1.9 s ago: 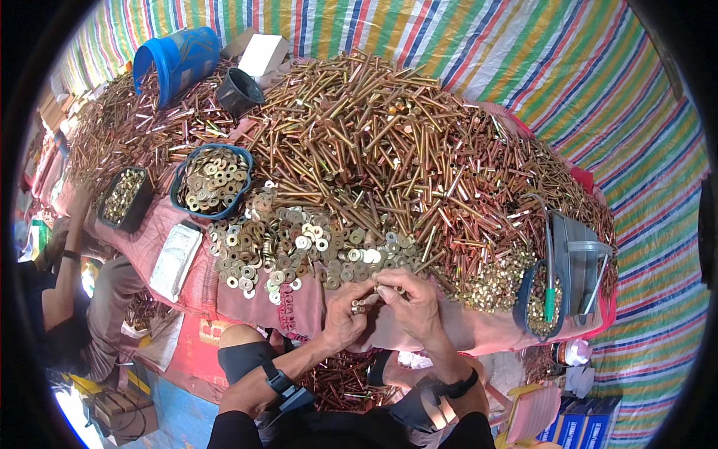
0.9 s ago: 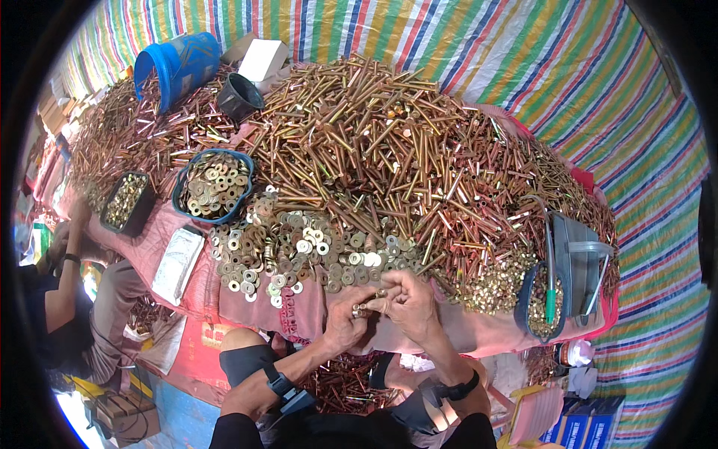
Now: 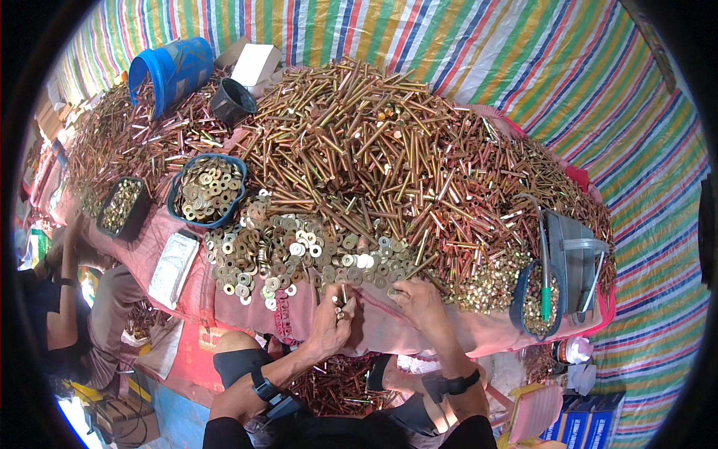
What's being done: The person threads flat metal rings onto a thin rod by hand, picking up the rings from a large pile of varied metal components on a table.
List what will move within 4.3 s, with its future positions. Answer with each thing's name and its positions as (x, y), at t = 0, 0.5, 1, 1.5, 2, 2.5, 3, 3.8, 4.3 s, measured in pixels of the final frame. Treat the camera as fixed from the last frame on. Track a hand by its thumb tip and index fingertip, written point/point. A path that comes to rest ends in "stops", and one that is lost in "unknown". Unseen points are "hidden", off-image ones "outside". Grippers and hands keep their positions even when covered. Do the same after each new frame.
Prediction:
bunch of hex-head bolts: (340, 308) (356, 305) (360, 304) (359, 303) (361, 307) stops
flat metal washer: (394, 293) (383, 294) (375, 294) (370, 295) hidden hidden hidden hidden hidden
copper-colored metal sleeve: hidden hidden hidden (431, 274) (388, 275) (371, 294) (364, 290) (373, 291) (373, 292)
small brass cone nut: hidden hidden hidden hidden hidden hidden (432, 275) (393, 282) (385, 284)
left hand: (353, 301)/(351, 288) (369, 300)/(376, 288) (367, 301)/(379, 284) (372, 300)/(379, 283) (367, 302)/(379, 288) (364, 302)/(369, 284) (357, 301)/(367, 276) (357, 306)/(373, 282) (359, 305)/(371, 284)
right hand: (396, 296)/(398, 286) (393, 283)/(392, 282) (401, 278)/(404, 274) (423, 277)/(426, 274) (385, 281)/(398, 251) (431, 275)/(436, 269) (426, 281)/(434, 279) (399, 285)/(388, 276) (389, 289)/(383, 276)

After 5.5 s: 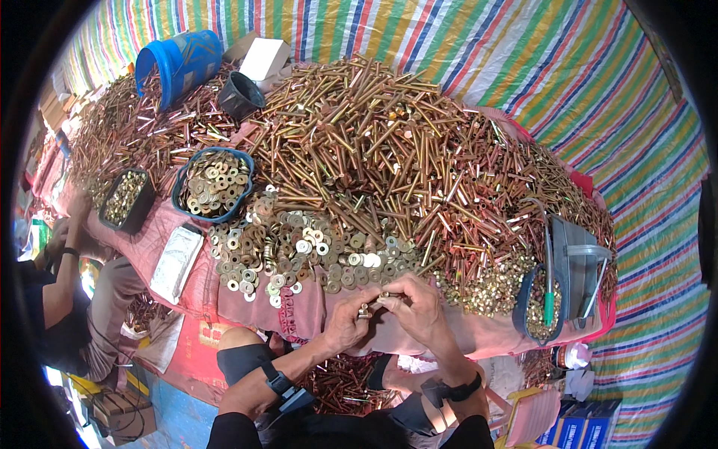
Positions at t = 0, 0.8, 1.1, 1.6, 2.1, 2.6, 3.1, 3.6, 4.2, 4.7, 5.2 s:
bunch of hex-head bolts: (365, 311) (364, 312) (364, 312) (353, 299) (360, 299) (369, 302) (360, 311) (365, 306) (365, 306) (363, 310) (356, 308)
copper-colored metal sleeve: (389, 295) (386, 298) (386, 301) (382, 345) hidden hidden hidden hidden hidden hidden hidden
flat metal washer: hidden hidden hidden hidden (418, 263) (394, 279) (372, 295) (373, 299) hidden hidden hidden
copper-colored metal sleeve: hidden hidden hidden hidden hidden hidden hidden (432, 247) (390, 274) (379, 288) (368, 292)
left hand: (362, 310)/(378, 289) (365, 306)/(379, 291) (365, 306)/(382, 291) (371, 296)/(371, 274) (370, 300)/(375, 272) (373, 307)/(382, 284) (355, 314)/(376, 284) (357, 310)/(378, 280) (362, 306)/(381, 287) (363, 305)/(373, 278) (360, 304)/(370, 291)
right hand: (384, 302)/(384, 288) (377, 302)/(389, 296) (379, 302)/(384, 295) (386, 315)/(381, 316) (416, 262)/(421, 252) (403, 278)/(399, 282) (378, 292)/(379, 299) (423, 249)/(434, 243) (387, 279)/(404, 243) (380, 291)/(383, 266) (440, 276)/(444, 276)

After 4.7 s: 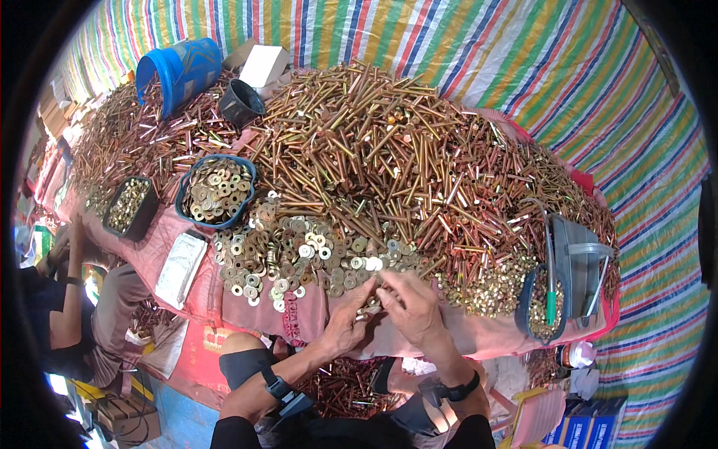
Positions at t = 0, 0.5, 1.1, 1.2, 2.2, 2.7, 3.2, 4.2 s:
small brass cone nut: hidden (441, 282) (439, 281) (438, 281) (383, 293) (380, 294) (380, 296) (401, 304)
left hand: (366, 308)/(375, 281) (363, 307)/(372, 294) (368, 308)/(374, 296) (368, 309)/(375, 296) (360, 312)/(375, 292) (360, 312)/(376, 291) (361, 312)/(377, 293) (361, 312)/(374, 298)
right hand: (382, 293)/(385, 269) (442, 278)/(446, 278) (434, 284)/(442, 280) (434, 284)/(442, 280) (383, 300)/(385, 290) (384, 299)/(382, 289) (385, 301)/(383, 293) (370, 306)/(384, 294)

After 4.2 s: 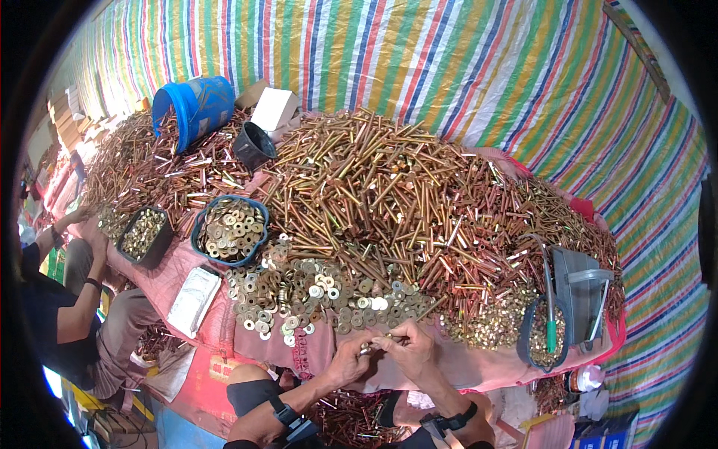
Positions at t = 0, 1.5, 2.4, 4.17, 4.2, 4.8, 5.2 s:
flat metal washer: hidden hidden (426, 304) (381, 335) (381, 335) (385, 333) (387, 331)
copper-colored metal sleeve: hidden hidden hidden hidden hidden (457, 315) (416, 320)
left hand: (367, 348)/(380, 335) (373, 343)/(380, 332) (372, 339)/(377, 328) (383, 343)/(387, 339) stops
right hand: (376, 342)/(389, 331) (390, 333)/(392, 327) (419, 313)/(423, 308) (460, 316)/(469, 314) (460, 317)/(470, 314) (451, 317)/(460, 316) (423, 320)/(427, 309)

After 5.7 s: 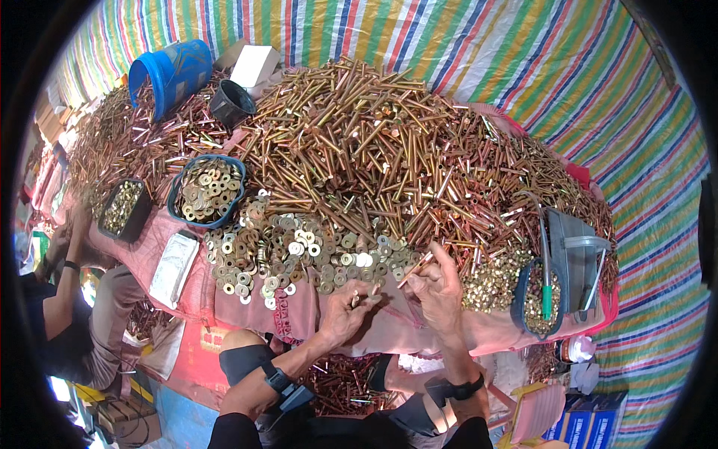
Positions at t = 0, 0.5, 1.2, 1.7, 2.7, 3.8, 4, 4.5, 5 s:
copper-colored metal sleeve: (414, 269) (386, 282) (365, 291) (371, 291) (382, 293) stops
small brass cone nut: hidden hidden (434, 283) (415, 290) (388, 293) (396, 293) (402, 298) hidden hidden
right hand: (413, 277)/(430, 245) (384, 288)/(397, 258) (438, 282)/(441, 280) (415, 293)/(417, 288) (380, 297)/(380, 285) (377, 299)/(384, 290) (376, 300)/(382, 287) (371, 305)/(386, 296) (391, 286)/(399, 285)

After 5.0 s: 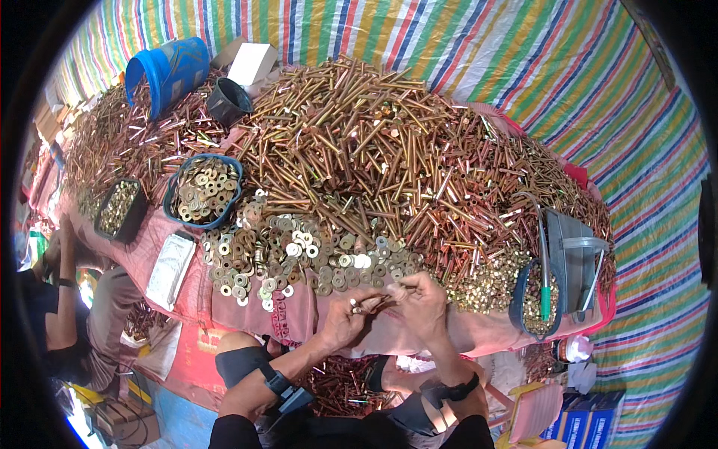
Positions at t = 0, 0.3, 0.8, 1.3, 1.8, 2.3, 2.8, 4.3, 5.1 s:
copper-colored metal sleeve: hidden hidden hidden hidden hidden hidden (430, 236) (383, 282) (369, 294)
left hand: (374, 302)/(380, 291) (360, 301)/(356, 267) (365, 302)/(366, 275) (369, 307)/(375, 287) (369, 305)/(372, 290) (360, 309)/(370, 280) (363, 308)/(374, 284) (358, 312)/(377, 283) (370, 303)/(377, 289)
right hand: (389, 287)/(397, 286) (387, 309)/(389, 302) (414, 274)/(426, 266) (399, 272)/(418, 264) (370, 274)/(371, 251) (419, 261)/(428, 244) (428, 241)/(435, 234) (380, 292)/(403, 252) (405, 284)/(410, 276)

